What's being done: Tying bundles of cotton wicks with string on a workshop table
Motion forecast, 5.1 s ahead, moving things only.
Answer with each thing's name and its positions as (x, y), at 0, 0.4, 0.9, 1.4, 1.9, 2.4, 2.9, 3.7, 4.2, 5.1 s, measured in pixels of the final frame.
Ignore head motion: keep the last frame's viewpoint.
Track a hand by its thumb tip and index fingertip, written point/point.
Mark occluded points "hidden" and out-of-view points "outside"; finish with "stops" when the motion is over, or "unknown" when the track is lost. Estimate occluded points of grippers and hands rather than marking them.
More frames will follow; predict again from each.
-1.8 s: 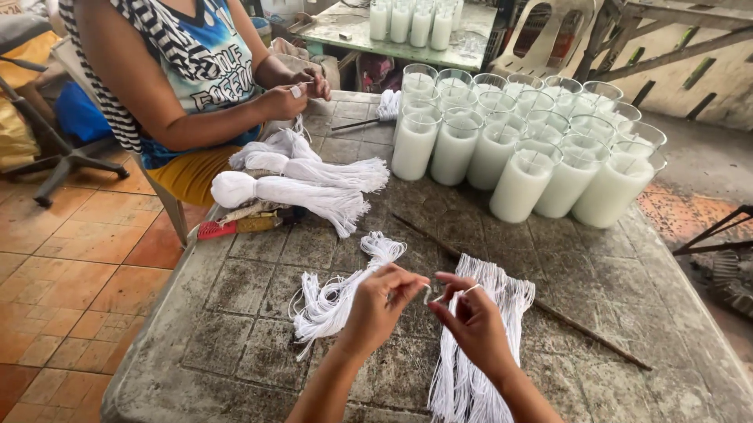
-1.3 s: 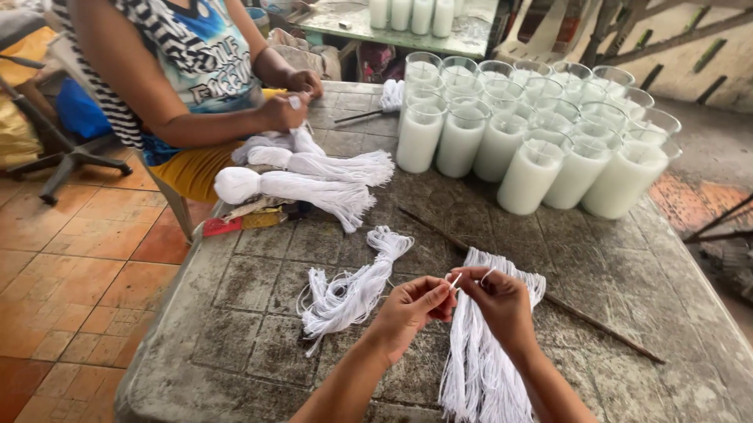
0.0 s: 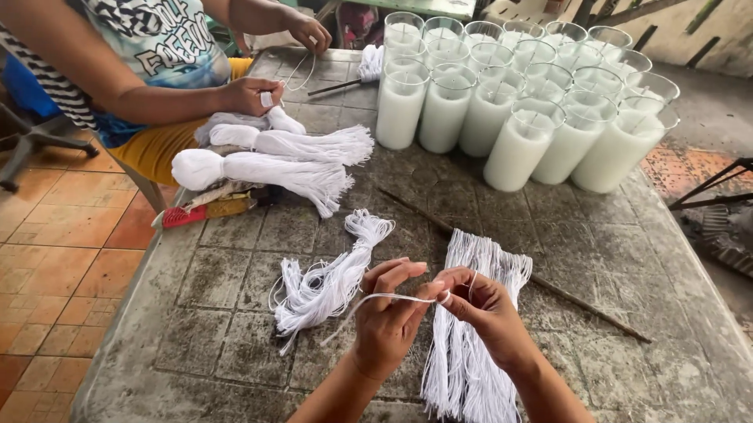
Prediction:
thin white wick strings: (424, 300) (433, 284) (438, 286) (436, 281) (434, 279) (425, 279) (433, 277) (427, 279) stops
left hand: (434, 294)/(438, 284) (437, 299)/(429, 312) (434, 291)/(430, 285) (424, 283)/(434, 273) (424, 278)/(421, 279) (413, 272)/(417, 277) (421, 276)/(424, 282) (403, 266)/(414, 271) (424, 272)/(423, 281) (407, 267)/(419, 271)
right hand: (443, 296)/(438, 292) (450, 283)/(445, 282) (438, 290)/(437, 290) (445, 287)/(438, 290) (442, 278)/(442, 281) (457, 270)/(453, 250) (434, 283)/(432, 291) (436, 282)/(429, 287) (434, 282)/(432, 291) (441, 281)/(434, 291)

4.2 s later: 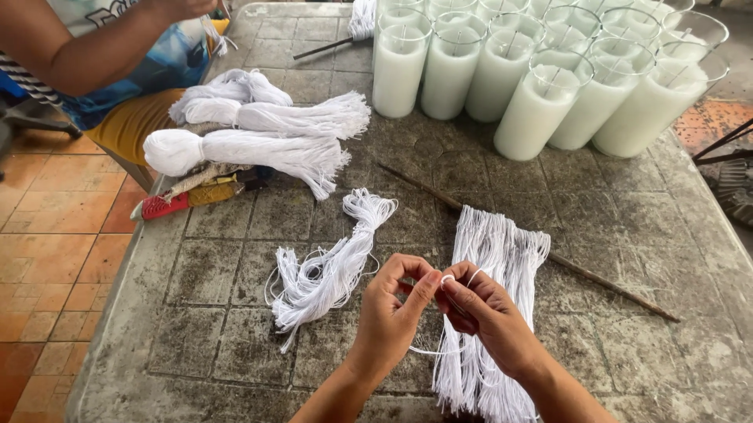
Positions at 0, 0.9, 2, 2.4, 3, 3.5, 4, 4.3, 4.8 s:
small loose bundle of white wicks: (329, 268) (329, 268) (329, 268) (329, 268) (329, 268) (329, 268) (329, 268) (329, 268) (316, 275)
thin white wick strings: (446, 280) (443, 283) (436, 279) (447, 297) (440, 310) (460, 296) (478, 276) (484, 291) (462, 250)
left hand: (438, 275)/(436, 284) (417, 266)/(430, 270) (413, 269)/(414, 281) (444, 313)/(439, 315) (430, 276)/(422, 273) (425, 276)/(421, 275) (462, 287)/(448, 289) (461, 306)/(470, 306) (374, 250)/(367, 240)
right hand: (448, 281)/(445, 290) (456, 278)/(448, 289) (455, 284)/(442, 284) (474, 274)/(439, 277) (420, 330)/(428, 338) (475, 276)/(434, 269) (513, 249)/(474, 224) (512, 254)/(478, 240) (493, 260)/(464, 257)

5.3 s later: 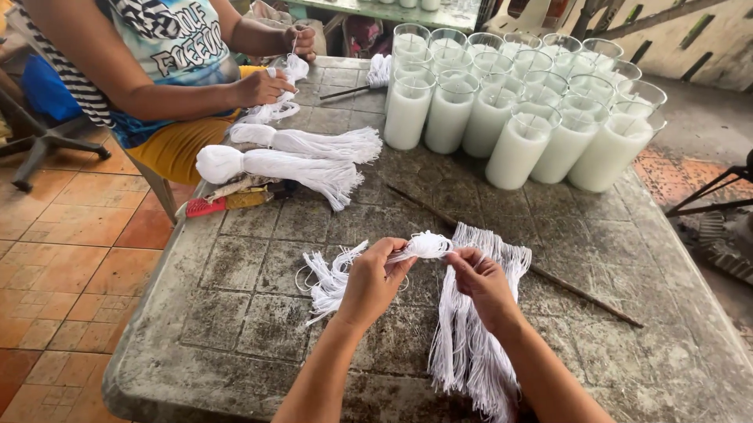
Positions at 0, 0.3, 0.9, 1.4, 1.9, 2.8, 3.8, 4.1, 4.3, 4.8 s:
small loose bundle of white wicks: (359, 268) (335, 247) (353, 259) stops
thin white wick strings: (461, 256) (476, 235) (499, 258) (463, 264) (413, 281) (443, 268) (439, 269) (442, 273) (440, 275) (471, 234)
left hand: (415, 259)/(410, 249) (336, 233)/(331, 223) (447, 283)/(466, 255) (390, 272)/(395, 266) (375, 267)/(382, 262) (422, 255)/(423, 260) (437, 274)/(430, 267) (440, 277)/(424, 264) (440, 279)/(423, 271) (372, 234)/(379, 229)
right hand: (450, 256)/(448, 256) (572, 240)/(567, 244) (487, 259)/(493, 256) (465, 268)/(485, 269) (427, 297)/(436, 295) (436, 279)/(431, 283) (443, 274)/(438, 272) (442, 275)/(433, 270) (441, 277)/(433, 273) (585, 219)/(582, 217)

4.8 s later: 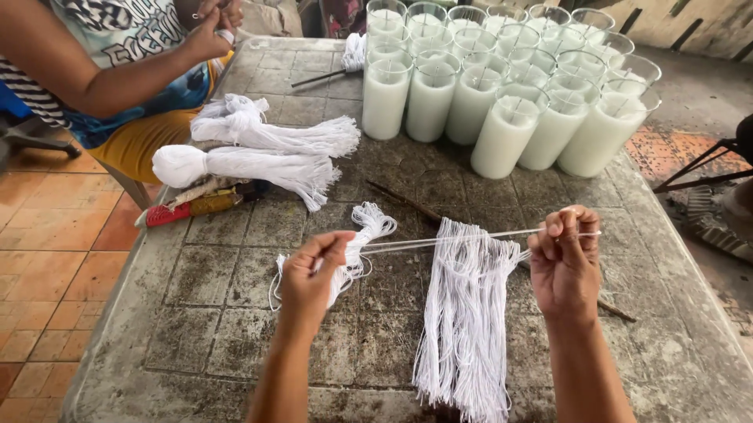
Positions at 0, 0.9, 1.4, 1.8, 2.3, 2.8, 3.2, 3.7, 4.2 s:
thin white wick strings: (453, 239) (424, 279) (435, 290) (442, 280) (423, 290) (408, 290) (434, 280) (433, 281) (426, 282)
left hand: (345, 244)/(353, 237) (414, 286)/(411, 288) (430, 301)/(431, 306) (431, 303)/(438, 309) (430, 290)/(434, 288) (423, 284)/(420, 275) (440, 305)/(422, 291) (420, 284)/(425, 280) (419, 291)/(410, 278)
right hand: (574, 217)/(571, 214) (420, 284)/(421, 279) (440, 291)/(438, 288) (448, 273)/(443, 265) (443, 298)/(438, 287) (433, 286)/(433, 283) (432, 277)/(431, 277) (433, 278)/(433, 281) (426, 289)/(428, 287)

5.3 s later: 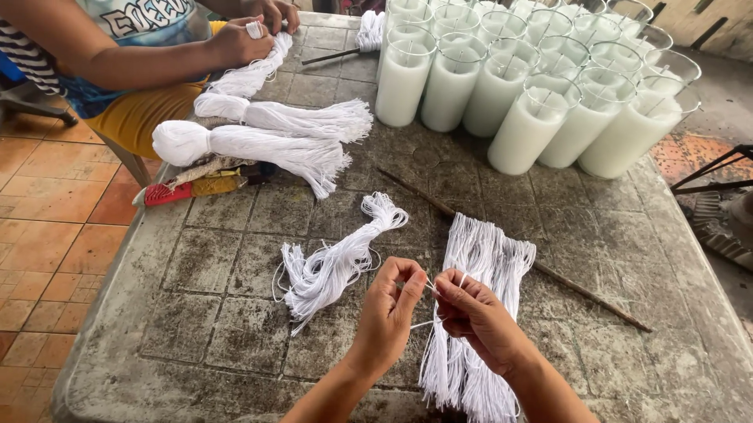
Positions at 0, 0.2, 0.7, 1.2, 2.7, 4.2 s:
small loose bundle of white wicks: (338, 258) (338, 258) (338, 258) (338, 258) (338, 258) (380, 269)
thin white wick strings: (433, 289) (431, 286) (423, 285) (426, 282) (463, 287) (479, 261)
left hand: (423, 277)/(425, 284) (414, 271)/(421, 277) (406, 268)/(417, 272) (409, 275)/(417, 282) (453, 300)/(434, 278) (401, 253)/(410, 266)
right hand: (439, 281)/(443, 295) (441, 282)/(439, 298) (435, 290)/(436, 296) (439, 284)/(438, 292) (491, 260)/(474, 255) (462, 266)/(463, 258)

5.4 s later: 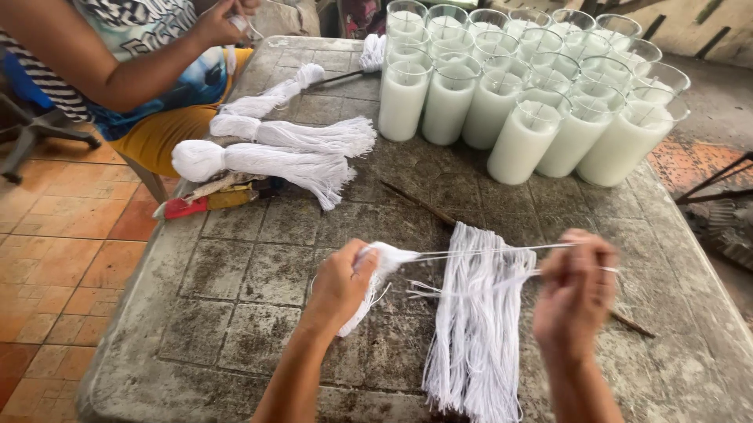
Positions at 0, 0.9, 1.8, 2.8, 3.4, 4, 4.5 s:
small loose bundle of white wicks: (365, 277) (327, 253) stops
thin white wick strings: (506, 249) (479, 289) (416, 272) (434, 270) (445, 276) (441, 280) (440, 286)
left hand: (373, 257)/(376, 258) (385, 283)/(386, 265) (388, 277)/(393, 273) (433, 289)/(432, 283) (436, 299)/(438, 295) (430, 286)/(429, 284) (438, 290)/(436, 296)
right hand: (579, 246)/(579, 250) (523, 248)/(531, 241) (440, 282)/(436, 296) (431, 282)/(426, 281) (451, 268)/(444, 271) (460, 264)/(448, 265) (439, 279)/(430, 281)

